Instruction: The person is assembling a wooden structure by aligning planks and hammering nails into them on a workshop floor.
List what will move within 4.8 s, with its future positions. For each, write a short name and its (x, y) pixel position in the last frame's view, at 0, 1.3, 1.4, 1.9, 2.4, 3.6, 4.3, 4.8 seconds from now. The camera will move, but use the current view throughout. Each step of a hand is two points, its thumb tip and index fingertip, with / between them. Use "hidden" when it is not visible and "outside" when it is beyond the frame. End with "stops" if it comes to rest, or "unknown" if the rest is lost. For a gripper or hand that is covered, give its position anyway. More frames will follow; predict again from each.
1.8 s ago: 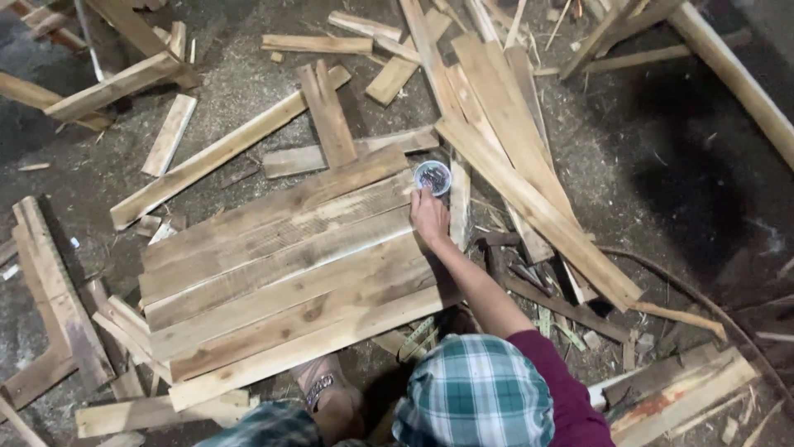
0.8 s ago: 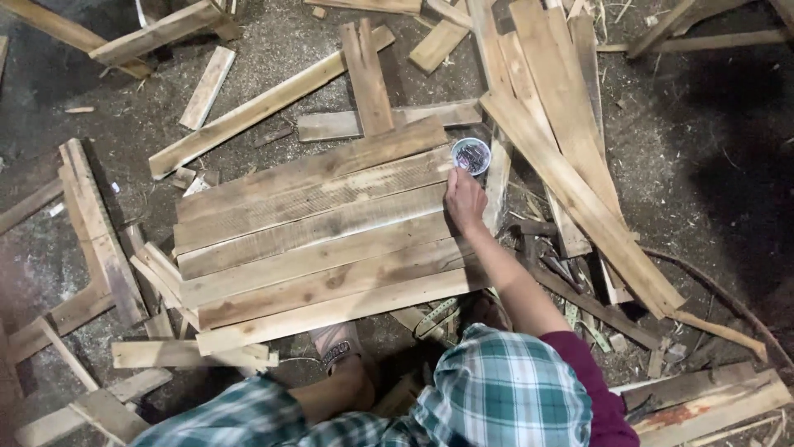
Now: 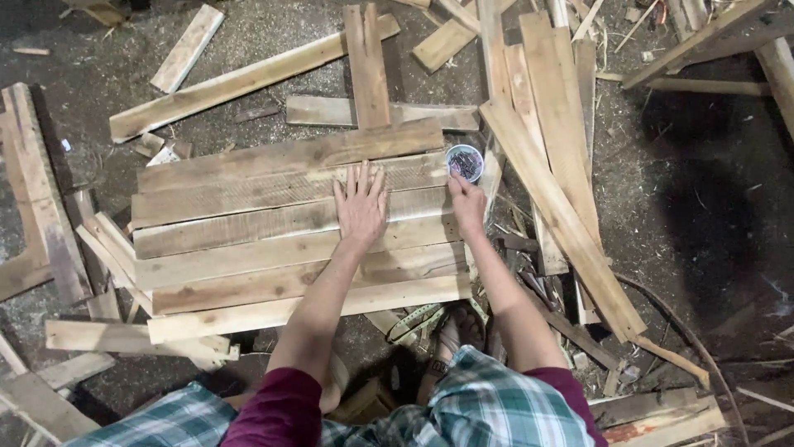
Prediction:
grayish plank with white edge: (293, 221) (277, 215) stops
left hand: (386, 193)/(382, 171) (386, 195)/(375, 169) (388, 195)/(376, 169) (388, 193)/(374, 161) (362, 164)/(346, 132) (356, 159)/(342, 135) (359, 156)/(350, 134) (358, 156)/(351, 135)
right hand: (448, 182)/(450, 174) (439, 138)/(444, 130) (441, 138)/(446, 129) (441, 144)/(448, 136) (441, 144)/(444, 134) (446, 158)/(449, 143) (452, 154)/(448, 156) (453, 172)/(453, 154)

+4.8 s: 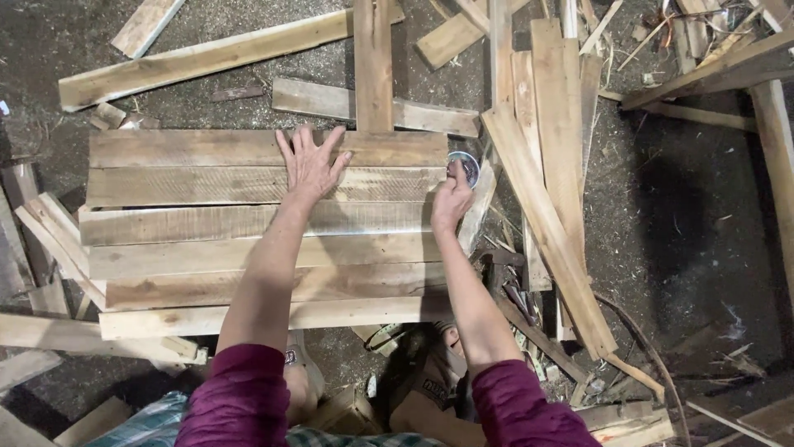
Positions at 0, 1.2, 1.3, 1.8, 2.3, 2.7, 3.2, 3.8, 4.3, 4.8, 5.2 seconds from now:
left hand: (348, 156)/(342, 133) (347, 156)/(343, 132) (347, 155)/(343, 131) (344, 155)/(341, 131) (344, 155)/(341, 131) (366, 169)/(366, 146) (378, 187)/(376, 159) stops
right hand: (446, 182)/(448, 162) (441, 175)/(445, 162) (442, 174)/(443, 161) (438, 164)/(436, 164) (439, 165)/(436, 168) (440, 156)/(439, 159) (466, 165)/(452, 171) (434, 188)/(436, 190) (448, 188)/(447, 187) (462, 193)/(451, 192) (444, 194)/(441, 198)

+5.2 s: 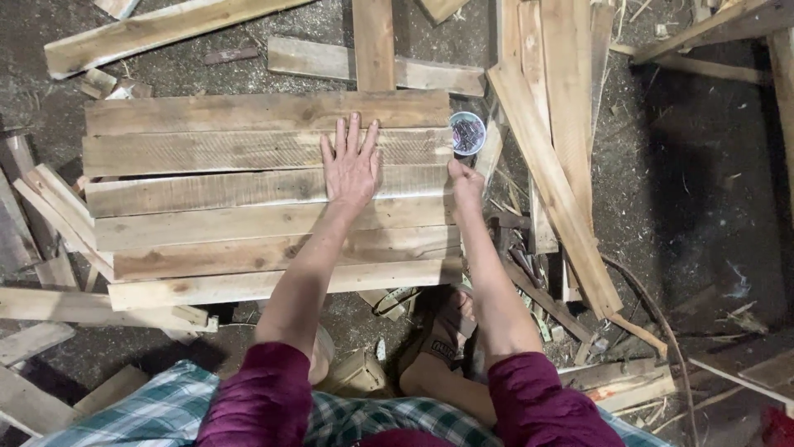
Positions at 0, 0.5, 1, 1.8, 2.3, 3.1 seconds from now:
dark brown wooden plank: (267, 112) (267, 112) (267, 112) (267, 112) (273, 110) (283, 116)
right hand: (450, 159)/(447, 163) (448, 113)/(447, 114) (446, 114)/(444, 116) (449, 118)/(444, 122) (440, 112)/(456, 87) (419, 126)/(436, 96)

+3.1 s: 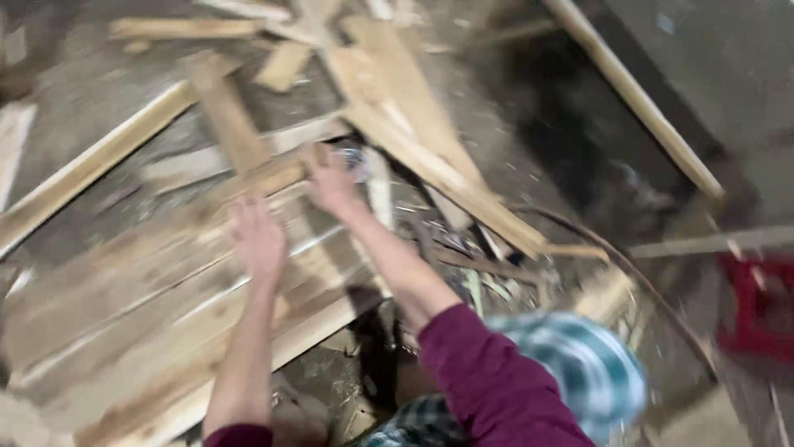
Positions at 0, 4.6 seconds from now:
dark brown wooden plank: (174, 223) (139, 243)
left hand: (271, 221)/(257, 195) (183, 320)/(185, 283)
right hand: (300, 177)/(303, 147) (633, 236)/(599, 237)

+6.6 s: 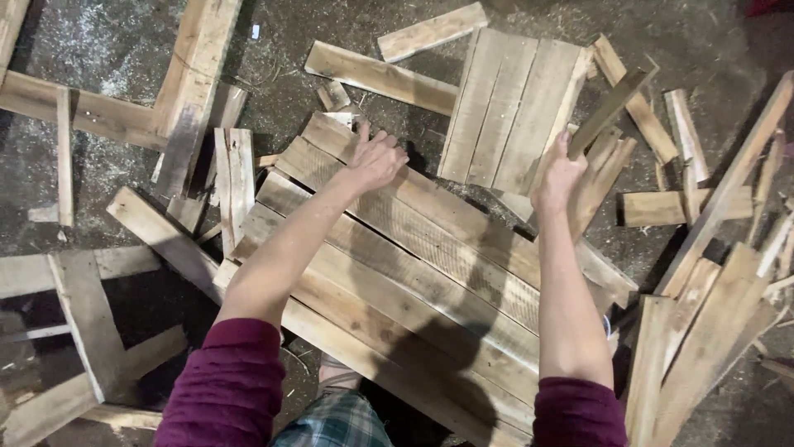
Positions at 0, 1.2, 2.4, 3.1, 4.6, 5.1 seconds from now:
dark brown wooden plank: (459, 214) (445, 210) (437, 199) (440, 202) (453, 191) (433, 193)
tan plank with saw marks: (428, 241) (421, 246) (434, 239) (415, 226) (430, 219) (422, 230)
small slatted wooden stool: (519, 114) (490, 125) (428, 88) stops
left hand: (409, 162)/(395, 162) (289, 123)/(287, 133) (288, 120)/(288, 124) (383, 120)/(343, 94) (479, 200)/(465, 179) (464, 194)/(441, 187)
right hand: (566, 128)/(572, 140) (517, 167)/(521, 162) (615, 292)/(615, 284) (599, 305)/(592, 302) (602, 312)/(598, 306) (597, 314)/(592, 310)

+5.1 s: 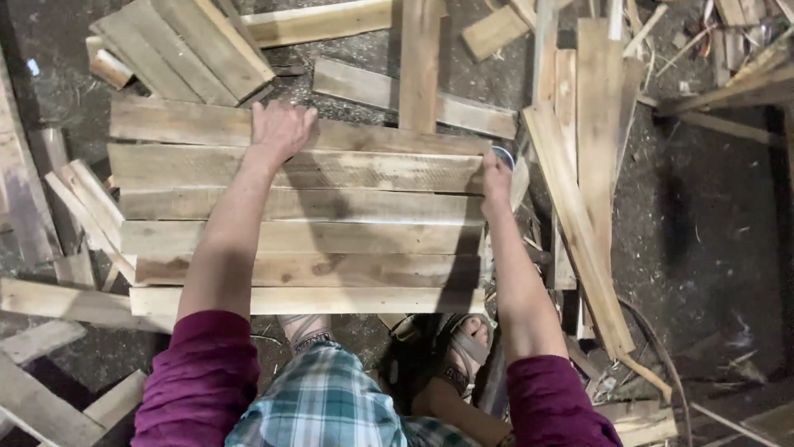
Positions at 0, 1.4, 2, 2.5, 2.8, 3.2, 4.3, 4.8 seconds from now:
dark brown wooden plank: (300, 134) (305, 139) (310, 131) (319, 126) (314, 131) (306, 127) (305, 130) (312, 130)
tan plank with saw marks: (298, 168) (299, 166) (306, 170) (317, 170) (316, 168) (312, 163) (304, 162) (318, 168)
left hand: (316, 114)/(299, 122) (284, 120)/(266, 129) (294, 133)/(290, 113) (302, 139)/(296, 110) (301, 133)/(295, 114) (294, 116)/(293, 110) (320, 120)/(325, 116) (299, 84)/(302, 59)
right hand: (486, 152)/(487, 154) (478, 163)/(485, 163) (479, 182)/(481, 178) (486, 167)/(487, 141) (485, 166)/(485, 148) (475, 160)/(482, 149) (481, 154)/(477, 154) (493, 164)/(493, 157)

